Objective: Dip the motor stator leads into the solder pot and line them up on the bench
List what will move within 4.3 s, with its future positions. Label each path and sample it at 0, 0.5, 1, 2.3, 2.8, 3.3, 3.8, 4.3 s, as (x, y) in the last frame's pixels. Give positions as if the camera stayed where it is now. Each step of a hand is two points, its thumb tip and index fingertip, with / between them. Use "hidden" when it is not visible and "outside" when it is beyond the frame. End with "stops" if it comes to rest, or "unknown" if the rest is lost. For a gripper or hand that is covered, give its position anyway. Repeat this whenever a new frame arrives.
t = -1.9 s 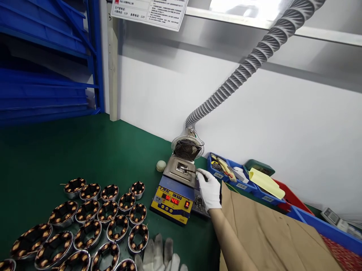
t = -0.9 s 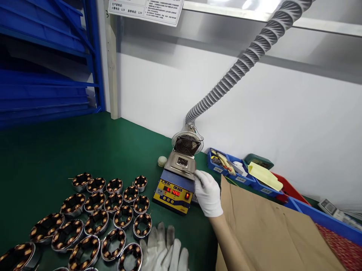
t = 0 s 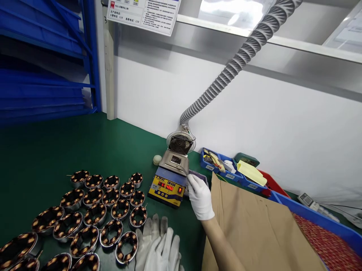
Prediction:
thin metal scraper: (187, 176) (200, 184) (179, 170) (208, 191) (188, 187) (172, 242) outside outside
copper-wound motor stator: (127, 247) (127, 247) (127, 247) (127, 247) (127, 247) outside outside outside
left hand: (176, 250)/(175, 230) (169, 252)/(176, 230) (171, 246)/(175, 232) (173, 254)/(180, 232) (169, 269)/(166, 250) outside outside outside
right hand: (192, 181)/(187, 175) (205, 187)/(201, 184) (186, 174)/(182, 170) (207, 192)/(204, 189) (181, 189)/(184, 184) unknown

